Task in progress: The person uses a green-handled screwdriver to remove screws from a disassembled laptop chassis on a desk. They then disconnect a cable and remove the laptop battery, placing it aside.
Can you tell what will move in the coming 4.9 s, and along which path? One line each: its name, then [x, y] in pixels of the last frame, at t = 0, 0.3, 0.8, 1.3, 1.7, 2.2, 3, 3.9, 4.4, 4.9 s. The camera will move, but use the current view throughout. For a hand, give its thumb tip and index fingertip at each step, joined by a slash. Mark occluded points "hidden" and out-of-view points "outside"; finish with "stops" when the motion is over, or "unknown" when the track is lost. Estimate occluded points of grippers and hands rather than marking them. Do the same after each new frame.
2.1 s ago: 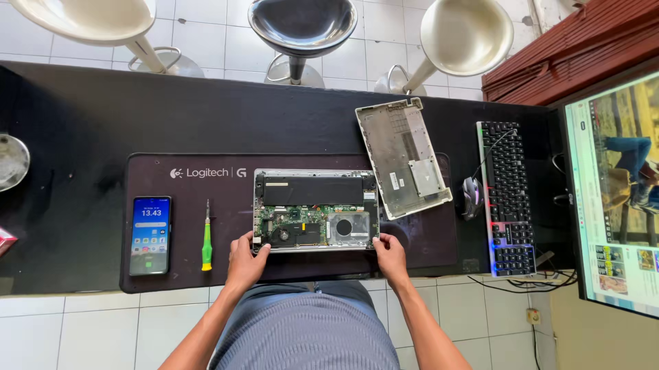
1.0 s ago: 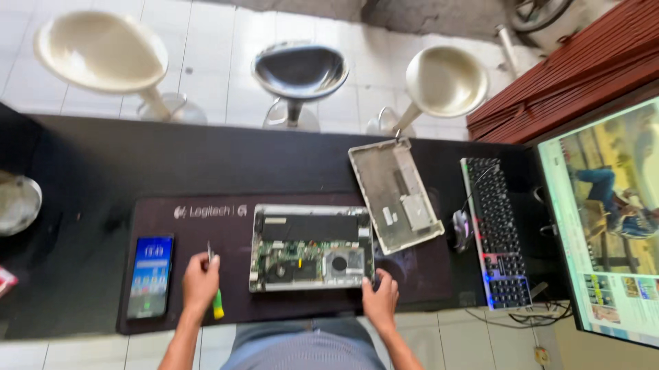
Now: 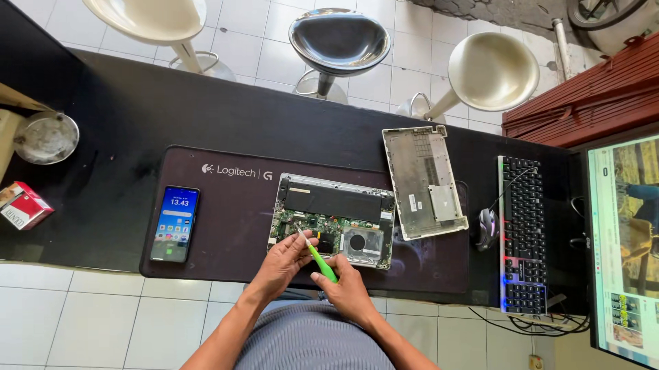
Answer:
green-handled screwdriver: [317, 256] [314, 265] [376, 240] [375, 236] [364, 223] hidden hidden hidden hidden hidden
opened laptop chassis: [333, 221] [333, 221] [333, 221] [333, 221] [333, 221] [333, 221] [335, 216] [338, 208] stops
left hand: [302, 239]/[312, 233] [300, 243]/[308, 250] [297, 241]/[288, 225] [286, 258]/[264, 226] [285, 258]/[269, 226] [286, 257]/[270, 227] [318, 256]/[285, 213] [305, 245]/[284, 207] stops
right hand: [314, 276]/[326, 273] [316, 277]/[323, 276] [376, 248]/[377, 244] [375, 242]/[376, 238] [369, 230]/[374, 231] [354, 214]/[363, 217] [362, 211]/[369, 216] [355, 202]/[355, 199] [360, 215]/[361, 192] [356, 203]/[372, 204]

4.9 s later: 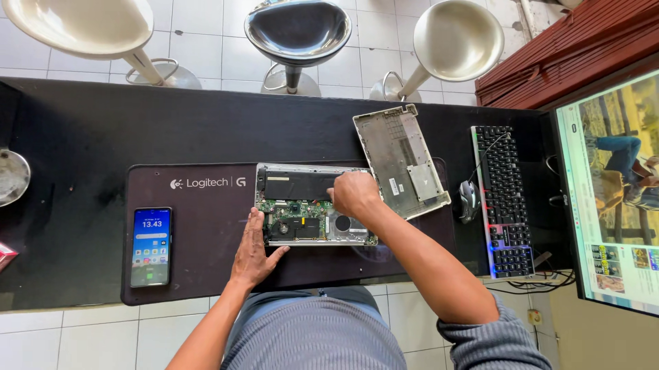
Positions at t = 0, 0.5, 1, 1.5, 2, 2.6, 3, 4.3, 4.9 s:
green-handled screwdriver: hidden hidden hidden hidden hidden hidden [351, 201] [376, 218] [349, 211]
left hand: [288, 248]/[263, 213] [288, 248]/[264, 213] [288, 249]/[265, 214] [288, 247]/[267, 214] [287, 248]/[267, 214] [288, 248]/[267, 215] [291, 231]/[273, 210] [331, 200]/[329, 202] [337, 201]/[339, 207]
right hand: [332, 197]/[349, 195] [341, 198]/[341, 179] [328, 195]/[344, 194] [338, 192]/[341, 179] [332, 194]/[345, 191] [348, 196]/[347, 185] [355, 205]/[363, 201] [381, 222]/[381, 231] [357, 215]/[354, 223]

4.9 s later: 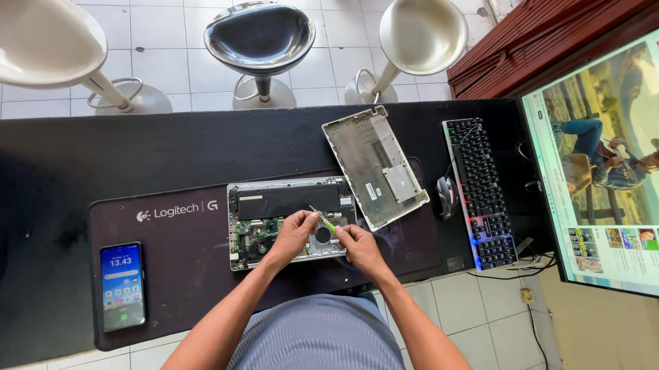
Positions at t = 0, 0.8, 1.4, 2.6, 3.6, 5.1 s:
green-handled screwdriver: [328, 224] [337, 218] [360, 222] [351, 215] hidden hidden
left hand: [316, 215]/[319, 220] [301, 216]/[304, 219] [252, 275]/[225, 241] [254, 271]/[228, 241] [280, 286]/[269, 268] [308, 266]/[314, 269]
right hand: [336, 228]/[335, 235] [341, 224]/[340, 228] [366, 226]/[364, 230] [354, 219]/[362, 222] [345, 215]/[350, 208] [341, 202]/[341, 200]

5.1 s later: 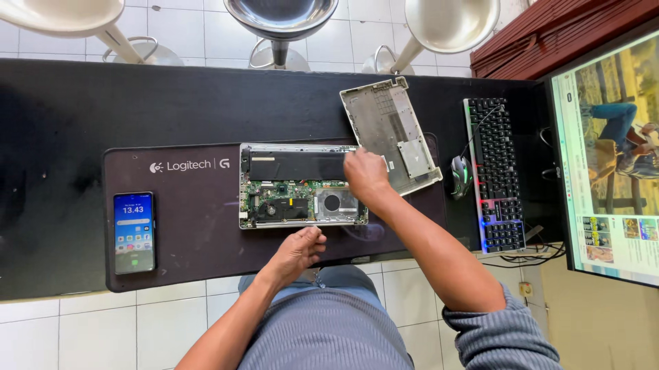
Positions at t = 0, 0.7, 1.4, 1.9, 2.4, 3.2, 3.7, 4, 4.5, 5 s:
green-handled screwdriver: hidden hidden hidden hidden hidden [364, 179] [366, 179] [365, 175] [368, 184] [364, 195]
left hand: [316, 229]/[322, 232] [232, 217]/[231, 217] [231, 217]/[231, 217] [231, 218]/[231, 217] [231, 218]/[231, 217] [228, 213]/[227, 213] [230, 216]/[227, 212] stops
right hand: [354, 168]/[354, 166] [364, 175]/[368, 175] [357, 177]/[369, 176] [370, 178]/[375, 177] [368, 181]/[375, 169] [371, 183]/[377, 176] [370, 183]/[374, 178] [366, 179]/[373, 176] [369, 189]/[373, 187] [369, 199]/[371, 198]

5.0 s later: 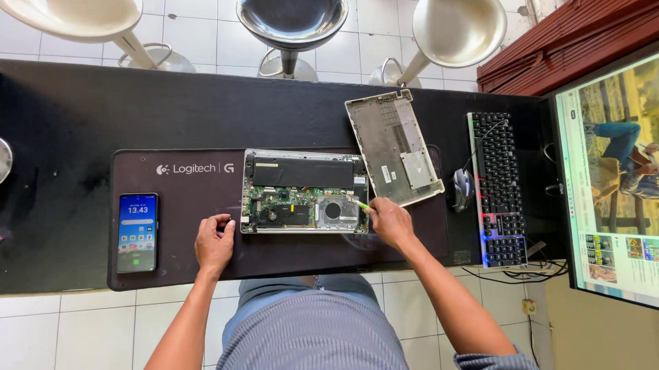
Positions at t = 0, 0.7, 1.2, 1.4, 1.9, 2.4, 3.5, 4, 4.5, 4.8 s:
green-handled screwdriver: [364, 207] [348, 224] [345, 219] [345, 219] [334, 222] [338, 219] [331, 254] [333, 253] [331, 248] [331, 248]
left hand: [232, 223]/[229, 219] [232, 225]/[229, 219] [232, 225]/[229, 219] [233, 225]/[230, 219] [232, 223]/[230, 220] [232, 221]/[229, 224] [319, 248]/[319, 244] [322, 246]/[327, 238] [322, 243]/[323, 236] [325, 237]/[324, 236]
right hand: [369, 211]/[371, 210] [352, 228]/[354, 225] [352, 221]/[355, 222] [349, 223]/[353, 222] [337, 225]/[339, 220] [344, 220]/[346, 220] [338, 250]/[337, 261] [340, 249]/[338, 259] stops

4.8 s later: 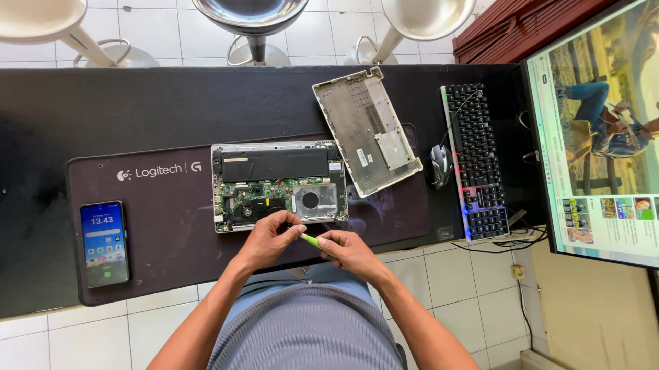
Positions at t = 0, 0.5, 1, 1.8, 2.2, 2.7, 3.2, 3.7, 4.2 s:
green-handled screwdriver: [309, 238] [326, 227] [398, 184] [421, 164] [416, 150] [413, 151] [410, 162] [326, 215] [303, 227]
left hand: [302, 227]/[301, 226] [311, 212]/[319, 210] [305, 215]/[309, 202] [285, 241]/[289, 231] [286, 240]/[289, 229] [273, 252]/[275, 241] [274, 247]/[276, 237] [314, 225]/[313, 216] [275, 220]/[279, 225]
right hand: [320, 240]/[316, 244] [335, 232]/[331, 229] [399, 187]/[398, 184] [424, 170]/[422, 171] [407, 152]/[413, 160] [408, 155]/[416, 162] [403, 161]/[404, 173] [314, 213]/[315, 226] [297, 231]/[287, 235]

